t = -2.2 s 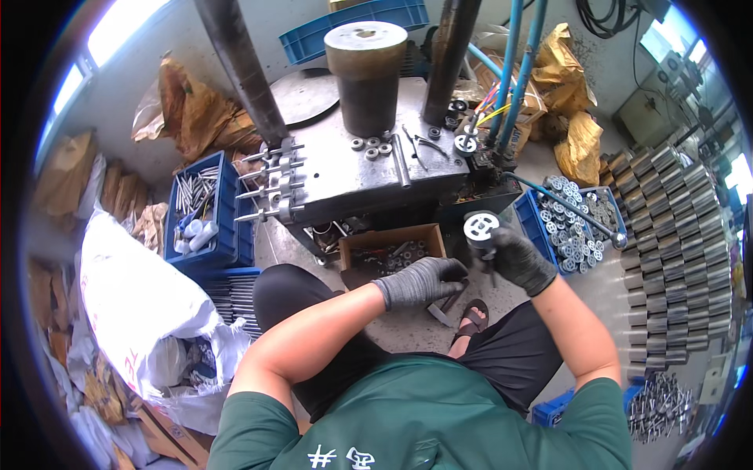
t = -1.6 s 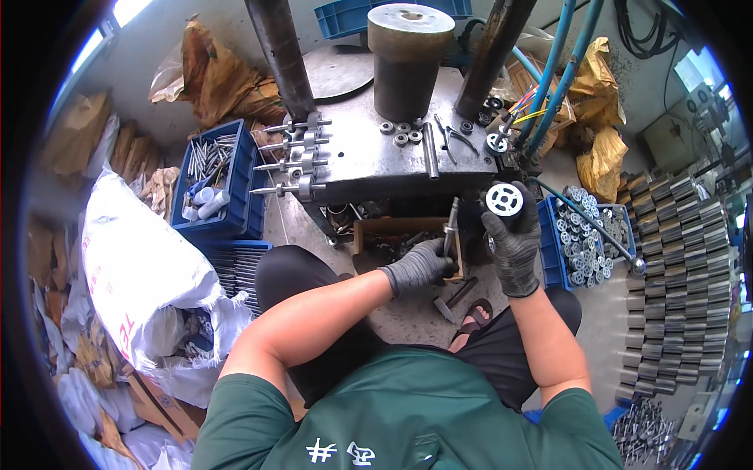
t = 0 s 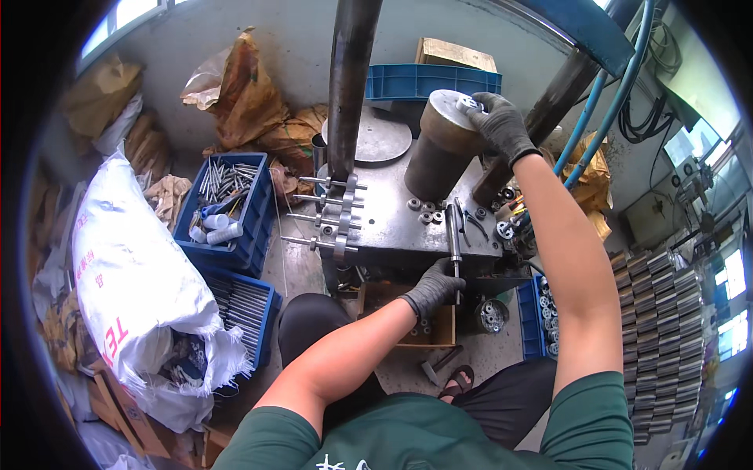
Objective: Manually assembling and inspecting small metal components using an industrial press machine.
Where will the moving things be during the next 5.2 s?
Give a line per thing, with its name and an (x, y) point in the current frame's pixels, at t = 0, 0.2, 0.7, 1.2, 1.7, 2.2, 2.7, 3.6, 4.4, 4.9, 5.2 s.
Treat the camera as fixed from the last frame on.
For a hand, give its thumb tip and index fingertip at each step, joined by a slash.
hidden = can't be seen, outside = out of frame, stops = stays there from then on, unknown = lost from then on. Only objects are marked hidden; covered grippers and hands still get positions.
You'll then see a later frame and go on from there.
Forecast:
steel shaft: (456, 276) (453, 276) (460, 267) (457, 80) (456, 80) (463, 83) (461, 79) (470, 73) (469, 77) (465, 98) hidden
steel pressing tube: (453, 230) (451, 232) (477, 205) (410, 17) (457, 16) (475, 27) (474, 27) (483, 30) (479, 42) (479, 47) (471, 53)
blue press lever with ball knob: (578, 301) (578, 301) (574, 297) (582, 253) (578, 252) (582, 272) (562, 296) (556, 306) (559, 304) (587, 261) (560, 303)
left hand: (464, 284)/(459, 265) (460, 285)/(459, 260) (460, 275)/(460, 233) (457, 80)/(452, 53) (459, 75)/(463, 56) (468, 86)/(469, 62) (464, 86)/(467, 80) (474, 81)/(468, 82) (473, 80)/(468, 85) (475, 72)/(467, 75) (465, 65)/(463, 73)
right hand: (469, 109)/(477, 98) (513, 173)/(514, 157) (595, 324)/(596, 313) (607, 200)/(620, 188) (603, 201)/(608, 196) (604, 248)/(611, 237) (568, 340)/(570, 324) (561, 353)/(566, 357) (569, 348)/(573, 347) (629, 224)/(629, 212) (575, 346)/(573, 334)

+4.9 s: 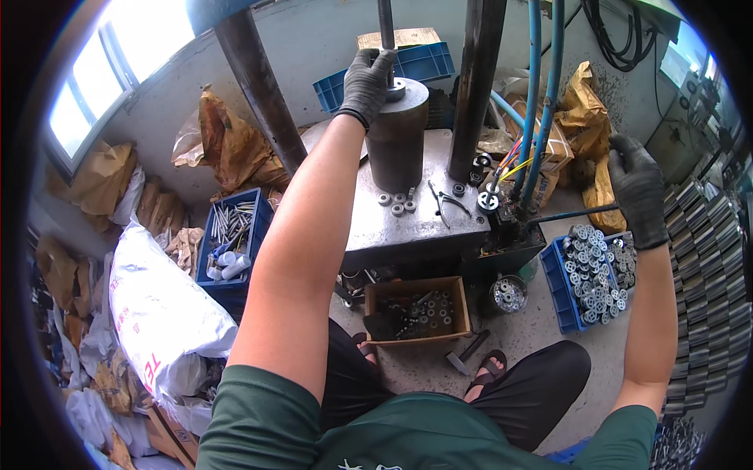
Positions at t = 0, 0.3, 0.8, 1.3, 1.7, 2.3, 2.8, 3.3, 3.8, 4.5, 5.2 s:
slotted round metal rotor: (395, 90) (395, 90) (395, 90) (395, 90) (395, 90) (395, 90) (393, 92) (420, 156) (451, 244) (451, 296) (453, 280)
steel shaft: (391, 80) hidden hidden hidden hidden hidden hidden hidden hidden (446, 288) (431, 265)
steel pressing tube: (386, 26) (384, 35) (383, 33) (384, 36) (384, 37) (383, 38) (386, 50) (398, 83) (415, 136) (425, 218) (423, 216)
blue press lever with ball knob: (581, 211) (562, 267) (564, 271) (564, 275) (565, 273) (566, 270) (573, 246) (580, 186) (579, 204) (579, 260) (579, 260)
left hand: (387, 52)/(386, 57) (376, 49)/(383, 57) (384, 50)/(388, 61) (388, 56)/(388, 57) (387, 58)/(389, 60) (385, 59)/(388, 62) (395, 57)/(398, 56) (390, 53)/(390, 52) (434, 187)/(447, 196) (444, 258)/(450, 266) (445, 280)/(443, 256)
right hand: (617, 152)/(614, 138) (585, 316)/(580, 302) (581, 323)/(578, 314) (575, 331)/(574, 325) (583, 326)/(578, 314) (585, 323)/(578, 312) (610, 248)/(607, 236) (593, 109)/(597, 91) (600, 136)/(604, 126) (490, 288)/(485, 278) (476, 275)/(453, 285)

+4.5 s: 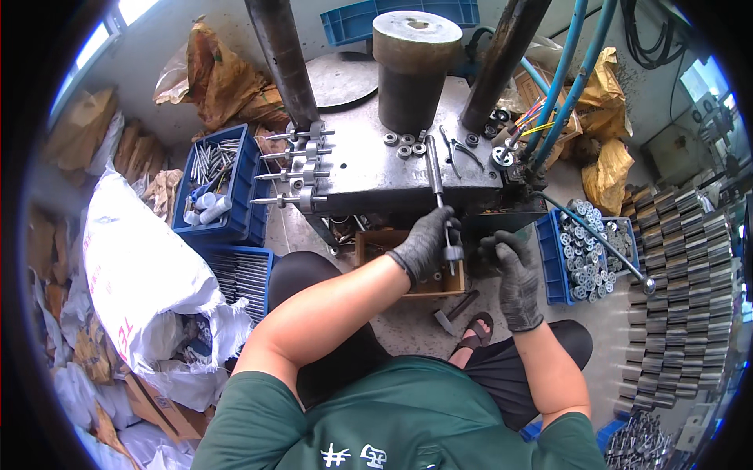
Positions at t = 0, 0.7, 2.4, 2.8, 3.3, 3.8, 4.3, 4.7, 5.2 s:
slotted round metal rotor: (453, 253) (464, 237) (302, 122) stops
steel shaft: (449, 243) (441, 216) (286, 124) stops
small ring bearing: (404, 152) (404, 152) (404, 152) (404, 152) (434, 195) (466, 246) hidden hidden hidden
left hand: (449, 211)/(454, 221) (459, 235)/(456, 209) (279, 121)/(285, 114) (389, 167)/(388, 141) (392, 198)/(389, 188) (292, 245)/(289, 230) (258, 304)/(253, 303) (238, 311)/(220, 301) (256, 308)/(238, 297)
right hand: (500, 250)/(495, 238) (486, 233)/(461, 242) (436, 238)/(422, 240) (421, 246)/(410, 250) (434, 233)/(422, 238) (474, 247)/(460, 230) (518, 257)/(511, 245) (510, 275)/(501, 268) (518, 281)/(504, 275)

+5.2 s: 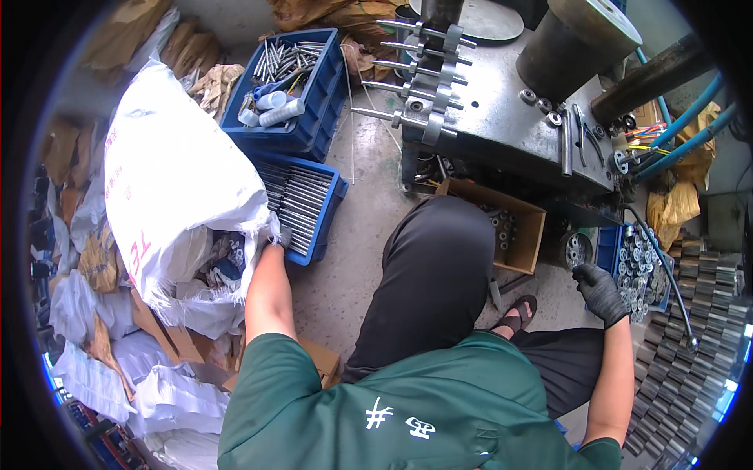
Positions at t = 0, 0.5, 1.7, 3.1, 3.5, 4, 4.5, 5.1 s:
steel shaft: hidden (279, 217) (565, 213) (565, 248) (568, 249) (571, 244) (575, 231) hidden
left hand: (289, 226)/(272, 211) (291, 233)/(292, 222) (574, 263)/(577, 250) (544, 277)/(542, 259) (549, 275)/(545, 261) (547, 271)/(548, 255) (556, 259)/(555, 241) (511, 287)/(515, 271)
right hand: (584, 282)/(575, 272) (604, 244)/(602, 229) (571, 232)/(567, 224) (595, 231)/(587, 220) (598, 232)/(586, 218) (592, 234)/(578, 222) (580, 227)/(567, 218) (626, 284)/(628, 278)

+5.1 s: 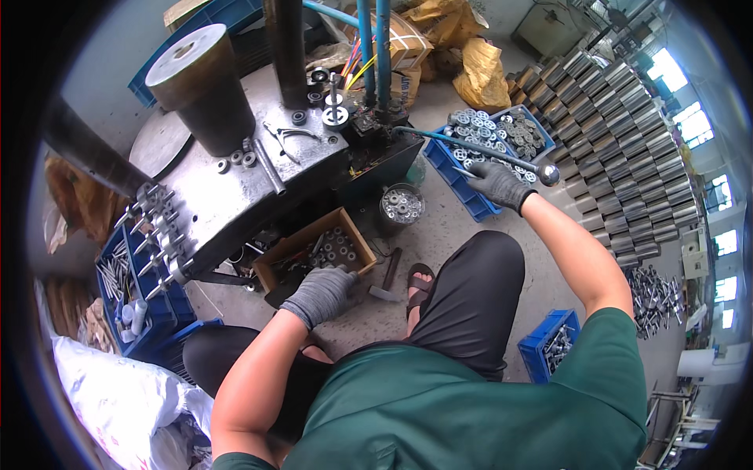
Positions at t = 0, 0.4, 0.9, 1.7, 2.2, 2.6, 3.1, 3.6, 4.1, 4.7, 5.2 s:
blue press lever with ball knob: (476, 148) (476, 148) (476, 148) (476, 148) (476, 148) (476, 148) (476, 148) (476, 148) (476, 148) (476, 148) (441, 137)
small ring bearing: hidden hidden hidden hidden hidden hidden hidden (334, 214) (332, 197) (312, 184) (303, 184)
steel shaft: hidden hidden hidden hidden hidden hidden hidden (334, 214) (338, 203) (326, 200) (318, 204)
slotted round metal rotor: hidden hidden hidden hidden (476, 204) (472, 206) (328, 198) (244, 106) (207, 29) (193, 40) (191, 43)
left hand: (359, 294)/(355, 278) (361, 295)/(354, 280) (355, 297)/(350, 282) (348, 300)/(343, 287) (338, 304)/(333, 291) (373, 292)/(367, 277) (372, 238)/(370, 214) (352, 228)/(356, 222) (346, 209)/(350, 206) (328, 198)/(332, 193) (321, 201)/(311, 179)
right hand: (472, 182)/(473, 173) (514, 201)/(513, 197) (505, 203)/(505, 201) (497, 197)/(508, 197) (467, 211)/(476, 213) (472, 214)/(463, 201) (337, 228)/(322, 176) (245, 116)/(256, 71) (200, 32)/(219, 11) (204, 40)/(215, 15) (480, 155)/(473, 131)

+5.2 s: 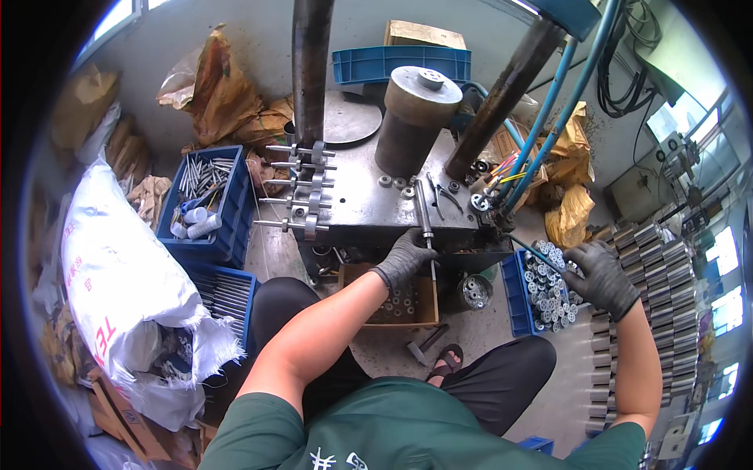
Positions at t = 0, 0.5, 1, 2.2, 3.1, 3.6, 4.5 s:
steel pressing tube: (422, 207) (432, 141) (372, 2) (442, 4) (446, 10) (443, 16) (436, 24)
blue press lever with ball knob: (544, 256) (562, 247) (554, 215) (535, 279) (536, 279) (534, 275) (558, 249)
small ring bearing: (428, 235) (419, 145) (402, 38) hidden hidden hidden hidden
steel shaft: (431, 256) (431, 213) (415, 56) (432, 47) (436, 48) (434, 50) hidden
left hand: (436, 255)/(434, 235) (437, 209)/(429, 172) (413, 46)/(405, 28) (439, 57)/(436, 58) (443, 58)/(437, 58) (441, 60)/(437, 60) (432, 52)/(427, 52)
right hand: (567, 277)/(568, 261) (600, 226)/(605, 209) (579, 155)/(582, 161) (543, 336)/(541, 328) (548, 326)/(551, 329) (548, 325)/(553, 328) (597, 235)/(598, 227)

